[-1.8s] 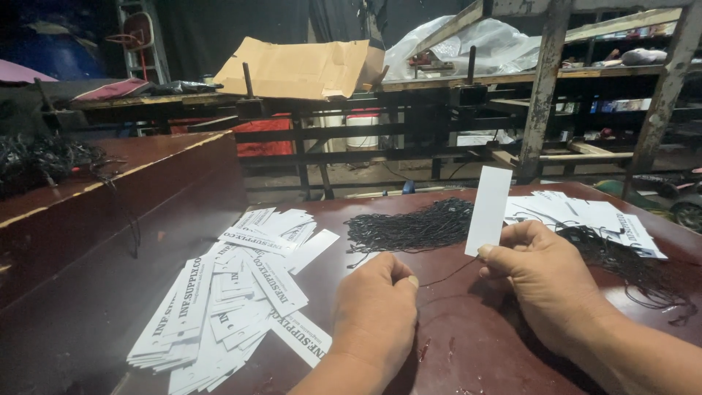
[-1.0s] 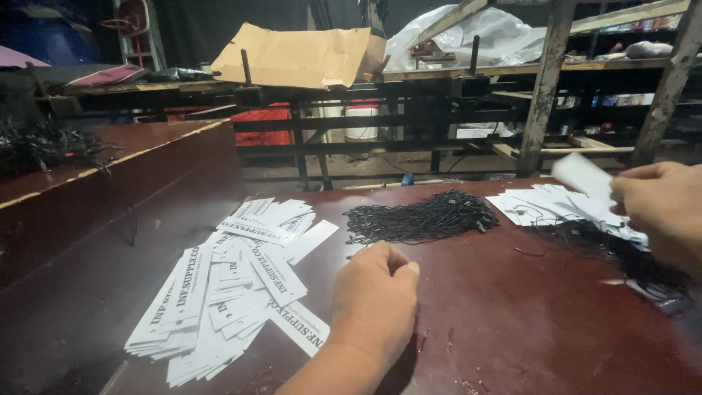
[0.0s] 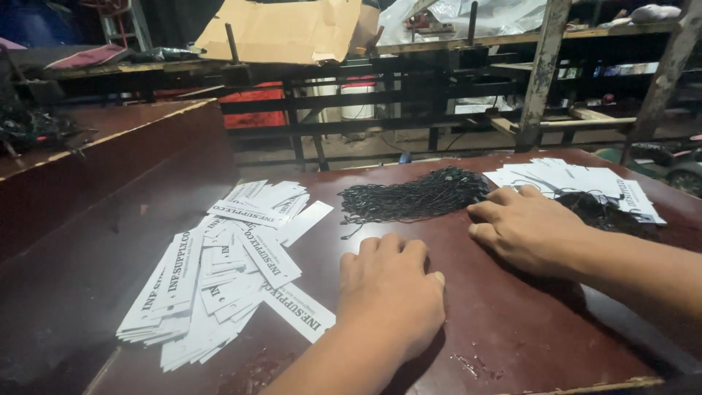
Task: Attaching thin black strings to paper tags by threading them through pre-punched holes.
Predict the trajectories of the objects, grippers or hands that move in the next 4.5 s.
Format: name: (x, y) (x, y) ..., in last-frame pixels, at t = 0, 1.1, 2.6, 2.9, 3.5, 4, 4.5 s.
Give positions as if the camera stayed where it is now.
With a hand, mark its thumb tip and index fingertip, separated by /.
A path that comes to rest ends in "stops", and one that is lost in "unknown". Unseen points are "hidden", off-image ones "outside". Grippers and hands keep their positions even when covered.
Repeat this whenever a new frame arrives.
right hand: (480, 237)/(476, 233) (484, 230)/(469, 229) (490, 227)/(487, 238) (488, 219)/(500, 231) (499, 227)/(495, 237) (500, 224)/(499, 234) (496, 209)/(509, 224)

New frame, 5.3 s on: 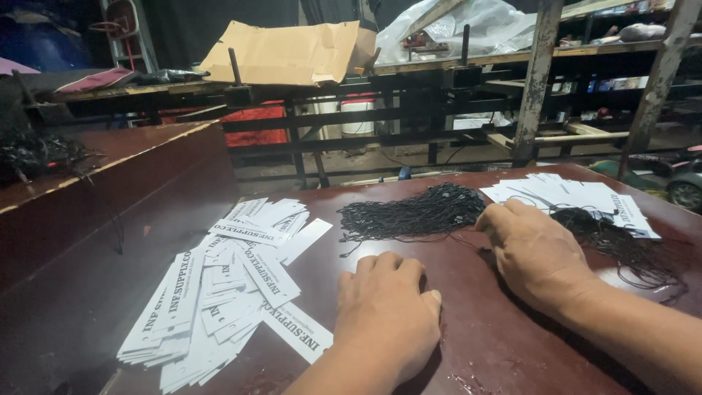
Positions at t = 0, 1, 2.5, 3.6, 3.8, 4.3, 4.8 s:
thin black string: hidden hidden (469, 244) (448, 247) (437, 252) hidden hidden
left hand: (432, 288)/(422, 284) (433, 288)/(420, 284) (412, 231)/(419, 238) (400, 251)/(409, 256) (420, 259)/(419, 258) (429, 266)/(420, 264) (425, 272)/(423, 266)
right hand: (493, 234)/(484, 230) (478, 243)/(484, 242) (545, 219)/(541, 224) (495, 249)/(491, 245) (453, 266)/(443, 242) (439, 281)/(435, 271) (434, 279)/(438, 283)

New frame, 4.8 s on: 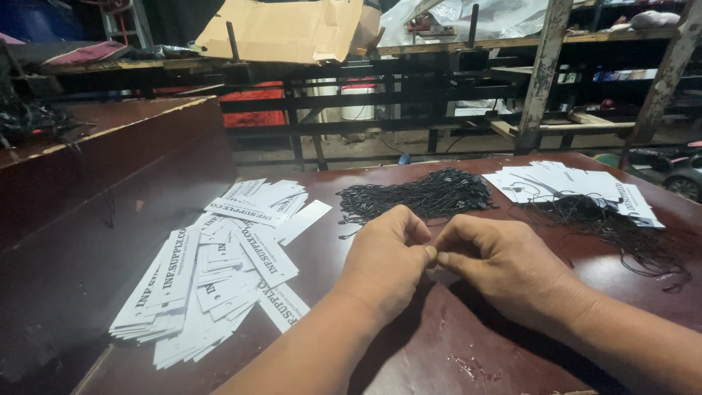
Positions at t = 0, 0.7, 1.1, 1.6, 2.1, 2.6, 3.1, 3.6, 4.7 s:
left hand: (427, 253)/(425, 247) (432, 247)/(434, 238) (429, 247)/(435, 239) (419, 232)/(421, 240) (334, 251)/(323, 233) (181, 263)/(200, 255) (187, 254)/(198, 246) (242, 245)/(213, 250) (219, 223)/(230, 209)
right hand: (436, 261)/(439, 265) (434, 258)/(443, 268) (432, 261)/(441, 267) (450, 243)/(457, 253) (458, 238)/(461, 253) (453, 241)/(458, 257) (453, 242)/(454, 258) stops

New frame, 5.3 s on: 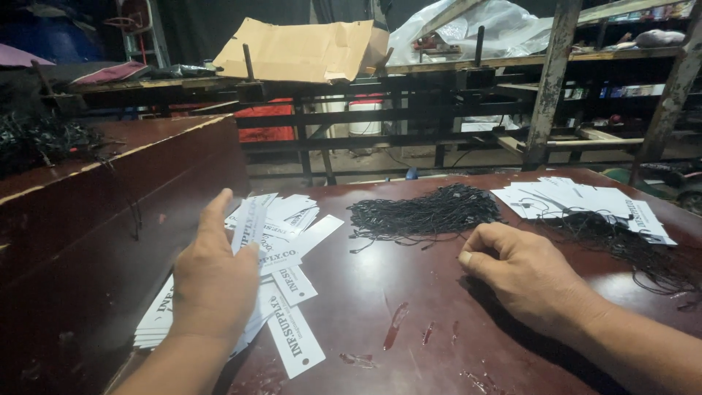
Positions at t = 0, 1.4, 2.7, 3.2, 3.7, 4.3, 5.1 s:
white paper tag: (248, 225) (417, 276) (451, 278) (460, 263) (450, 292) (502, 284) (490, 291)
left hand: (246, 248)/(226, 193) (400, 274)/(414, 239) (445, 283)/(462, 249) (466, 277)/(487, 258) (453, 242)/(466, 274) (449, 254)/(447, 270) (415, 244)/(425, 253)
right hand: (466, 256)/(467, 273) (467, 253)/(470, 270) (472, 246)/(473, 256) (474, 245)/(473, 254) (466, 252)/(471, 263) (473, 257)/(463, 275) (473, 250)/(462, 231)

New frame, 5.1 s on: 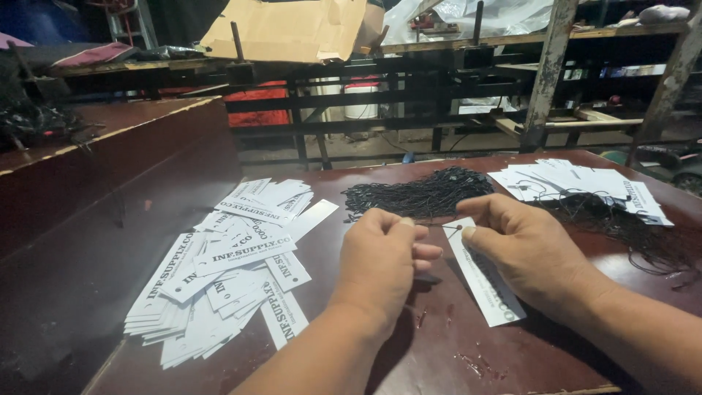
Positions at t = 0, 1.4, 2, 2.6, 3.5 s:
thin black string: (438, 227) (425, 213) (412, 215) hidden hidden
white paper tag: (483, 272) (467, 210) (459, 218) (464, 222) (483, 203)
left hand: (407, 226)/(416, 235) (393, 221)/(388, 235) (412, 223)/(381, 199) (417, 239)/(415, 246) (428, 245)/(440, 254)
right hand: (465, 232)/(455, 213) (477, 226)/(478, 195) (474, 228)/(463, 207) (484, 218)/(487, 186) (451, 246)/(438, 240)

